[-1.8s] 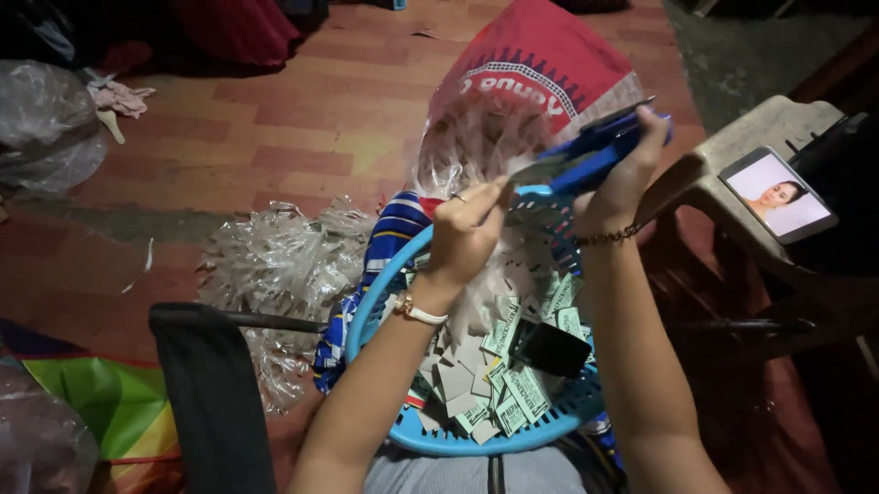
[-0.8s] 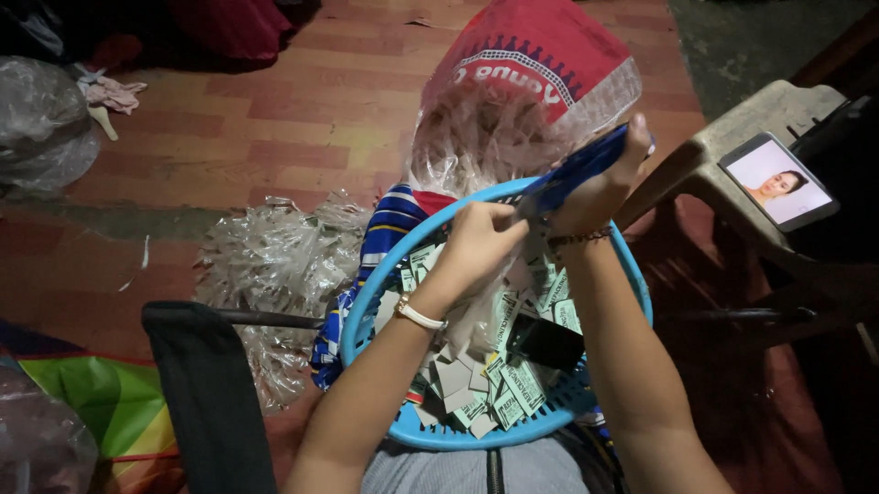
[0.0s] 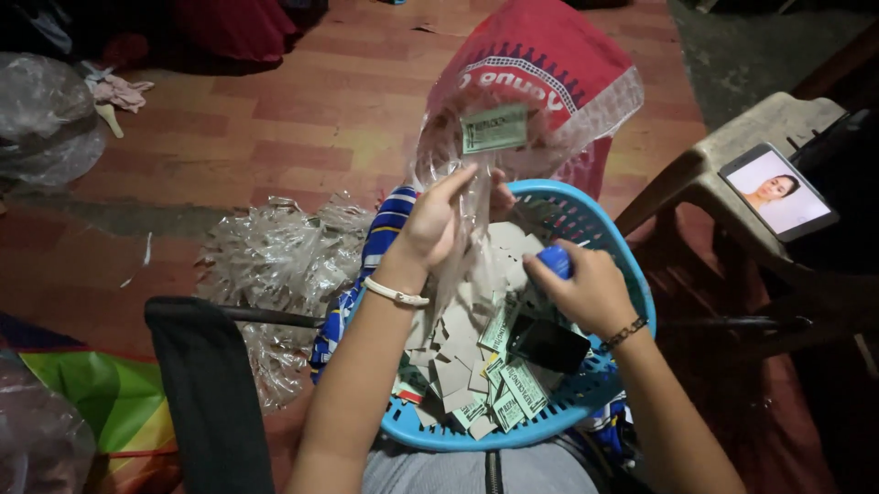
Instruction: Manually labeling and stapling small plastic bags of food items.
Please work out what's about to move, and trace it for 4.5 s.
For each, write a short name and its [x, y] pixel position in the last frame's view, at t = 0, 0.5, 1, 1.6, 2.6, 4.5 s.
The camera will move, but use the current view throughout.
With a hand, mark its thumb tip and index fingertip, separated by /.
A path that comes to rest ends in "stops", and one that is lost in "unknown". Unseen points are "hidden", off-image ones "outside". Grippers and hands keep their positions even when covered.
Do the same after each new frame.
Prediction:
blue stapler: [554, 263] [553, 278] [566, 283] stops
black hole punch: [552, 344] [548, 342] [570, 323] [614, 230] [593, 246] [532, 345]
bunch of clear packets with a green label: [474, 206] [473, 208] [470, 215] [494, 264] [491, 272] [450, 239]
red printed sack of packets: [529, 93] [529, 93] [529, 93] [529, 93] [529, 93] [570, 100]
left hand: [476, 165]/[504, 172] [462, 153]/[503, 159] [466, 155]/[496, 155] [519, 217]/[537, 198] [536, 220]/[551, 208] [426, 166]/[439, 153]
right hand: [519, 266]/[548, 271] [552, 356]/[562, 330] [585, 358]/[584, 309] [606, 267]/[641, 209] [591, 269]/[613, 237] [503, 76]/[517, 67]

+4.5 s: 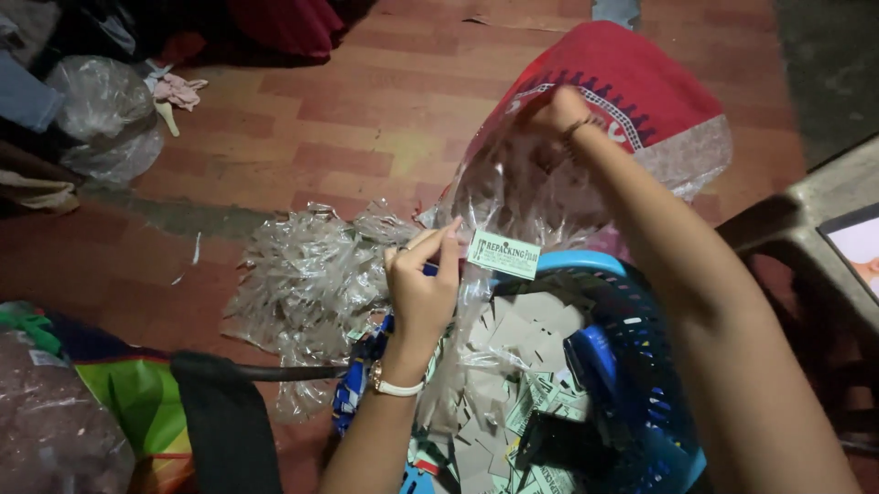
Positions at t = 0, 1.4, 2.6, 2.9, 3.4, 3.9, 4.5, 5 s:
bunch of clear packets with a green label: [474, 309] [513, 327] [510, 305] [503, 290] [488, 285] [509, 296] [494, 286] [489, 280]
red printed sack of packets: [591, 144] [545, 153] stops
left hand: [451, 236]/[464, 221] [582, 321]/[582, 299] [572, 305]/[572, 314] [548, 289]/[562, 294] [526, 241]/[527, 218] [562, 300]/[561, 325] [541, 271]/[536, 292] [481, 225]/[513, 233]
right hand: [524, 121]/[537, 112] [571, 247]/[550, 232] [556, 290]/[536, 228] [616, 197]/[627, 188] [534, 306]/[531, 294] [569, 245]/[551, 218] [721, 202]/[723, 204] [548, 302]/[533, 291]

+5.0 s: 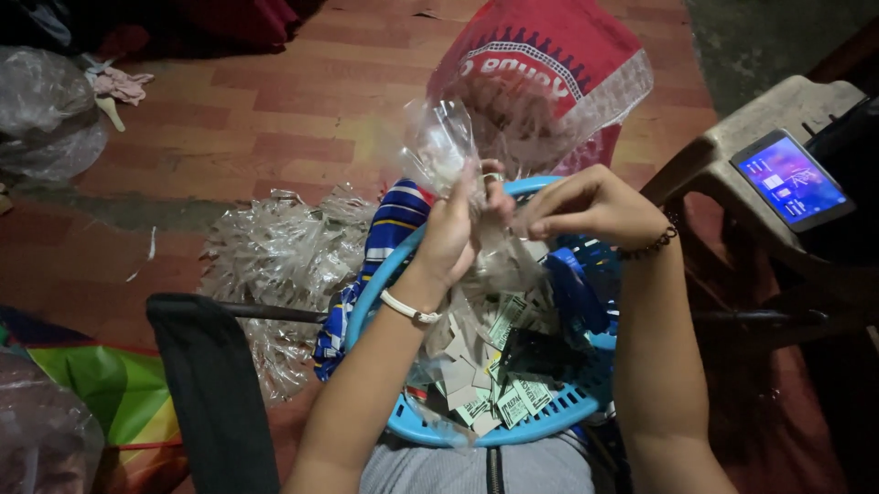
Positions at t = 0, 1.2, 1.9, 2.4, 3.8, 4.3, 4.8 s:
left hand: [469, 165]/[501, 173] [492, 172]/[508, 192] [494, 175]/[511, 196] [505, 183]/[508, 203] [529, 223]/[545, 226] [518, 200]/[540, 205] [501, 176]/[513, 175]
right hand: [536, 236]/[521, 227] [677, 206]/[724, 170] [682, 201]/[728, 165] [669, 198]/[713, 154] outside [552, 106]/[525, 110] [514, 162]/[533, 150]

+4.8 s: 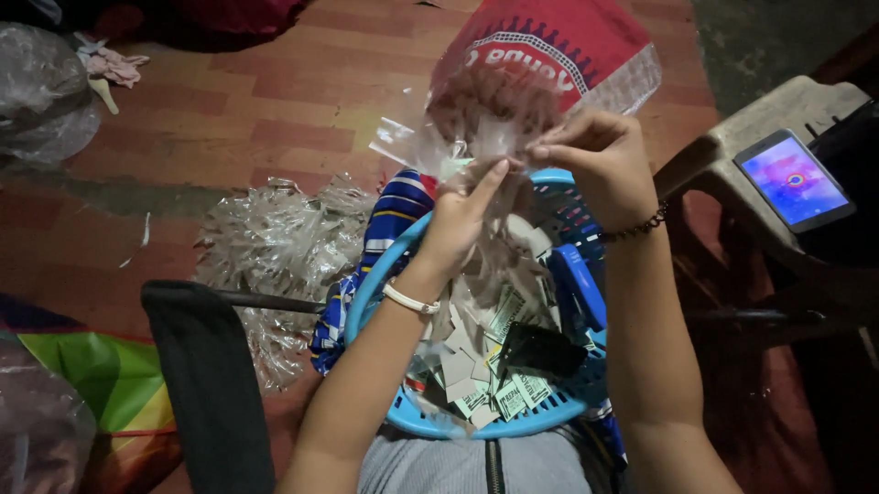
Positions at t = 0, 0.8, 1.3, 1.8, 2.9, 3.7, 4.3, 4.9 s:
bunch of clear packets with a green label: [483, 220] [488, 221] [493, 228] [498, 230] [498, 232] [487, 234] [459, 231] [440, 238]
left hand: [511, 168]/[523, 167] [515, 193]/[532, 170] [475, 168]/[527, 164] [530, 228]/[555, 242] [532, 227]/[558, 243] [488, 174]/[498, 163] [419, 144]/[430, 133] [433, 162]/[450, 143]
right hand: [524, 154]/[543, 142] [502, 147]/[516, 128] [522, 155]/[540, 137] [536, 149]/[550, 137] [521, 165]/[534, 148] [522, 114]/[521, 86] [528, 176]/[539, 142] [709, 222]/[695, 233]

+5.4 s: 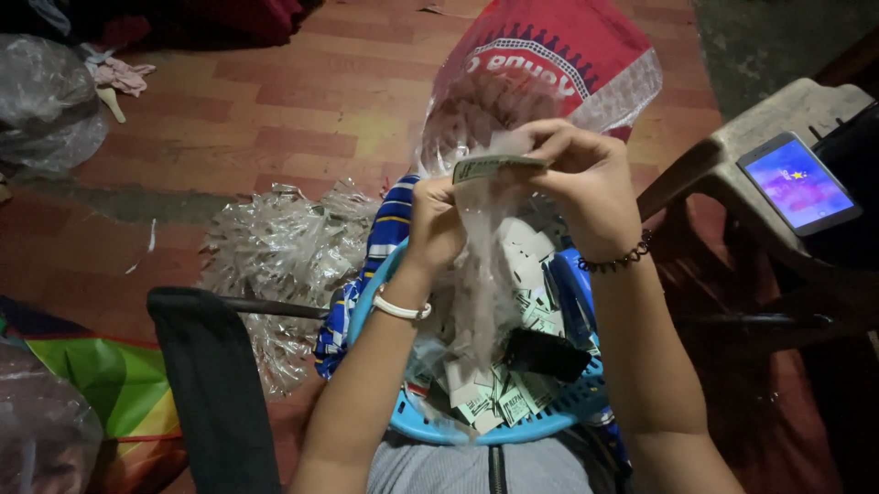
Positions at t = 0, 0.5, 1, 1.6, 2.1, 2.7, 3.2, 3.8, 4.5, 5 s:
blue stapler: [575, 290] [575, 290] [575, 290] [571, 268] [671, 180] [617, 175] [623, 175] [577, 230] [578, 283] [578, 283]
bunch of clear packets with a green label: [481, 247] [491, 227] [487, 232] [480, 222] [492, 247] [506, 279] [511, 289] [437, 192] [450, 205] [483, 300]
left hand: [496, 194]/[491, 181] [520, 192]/[518, 192] [512, 172]/[504, 187] [505, 154]/[505, 163] [520, 173]/[522, 180] [544, 206]/[548, 217] [543, 238]/[546, 227] [431, 143]/[460, 144] [429, 135]/[464, 157] [524, 193]/[525, 150]
right hand: [508, 172]/[526, 160] [517, 159]/[541, 124] [510, 156]/[544, 117] [552, 281]/[588, 270] [638, 147]/[666, 145] [664, 120]/[630, 157] [682, 121]/[636, 154] [542, 222]/[568, 229] [425, 352]/[440, 355] [542, 285]/[533, 277]

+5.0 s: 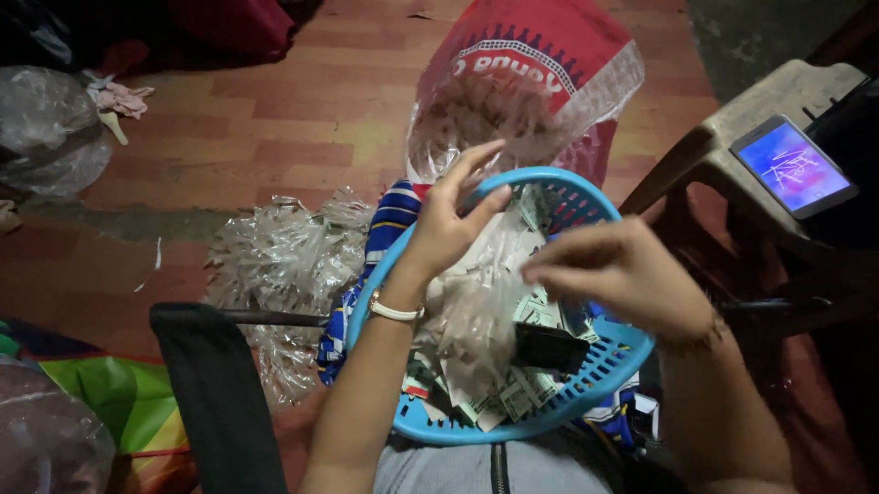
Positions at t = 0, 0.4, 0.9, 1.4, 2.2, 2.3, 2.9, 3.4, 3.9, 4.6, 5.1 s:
bunch of unlabeled clear packets: hidden hidden hidden [491, 79] [473, 214] [478, 216] [482, 205] [509, 211] [451, 204] [448, 188] [457, 184]
left hand: [508, 192]/[506, 150] [485, 172]/[500, 174] [455, 176]/[471, 167] [445, 170]/[467, 185] [463, 167]/[504, 179] [493, 180]/[506, 200] [514, 196]/[517, 227] [519, 216]/[506, 247] [433, 149]/[460, 150] [445, 156]/[470, 153] [463, 166]/[478, 162]
right hand: [528, 283]/[519, 275] [498, 126]/[497, 118] [499, 91]/[505, 90] [518, 62]/[512, 72] [501, 179]/[487, 181] [491, 184]/[483, 174] [505, 167]/[511, 138] [590, 100]/[601, 100] [493, 233]/[489, 218] [563, 130]/[553, 111] [578, 125]/[578, 121]

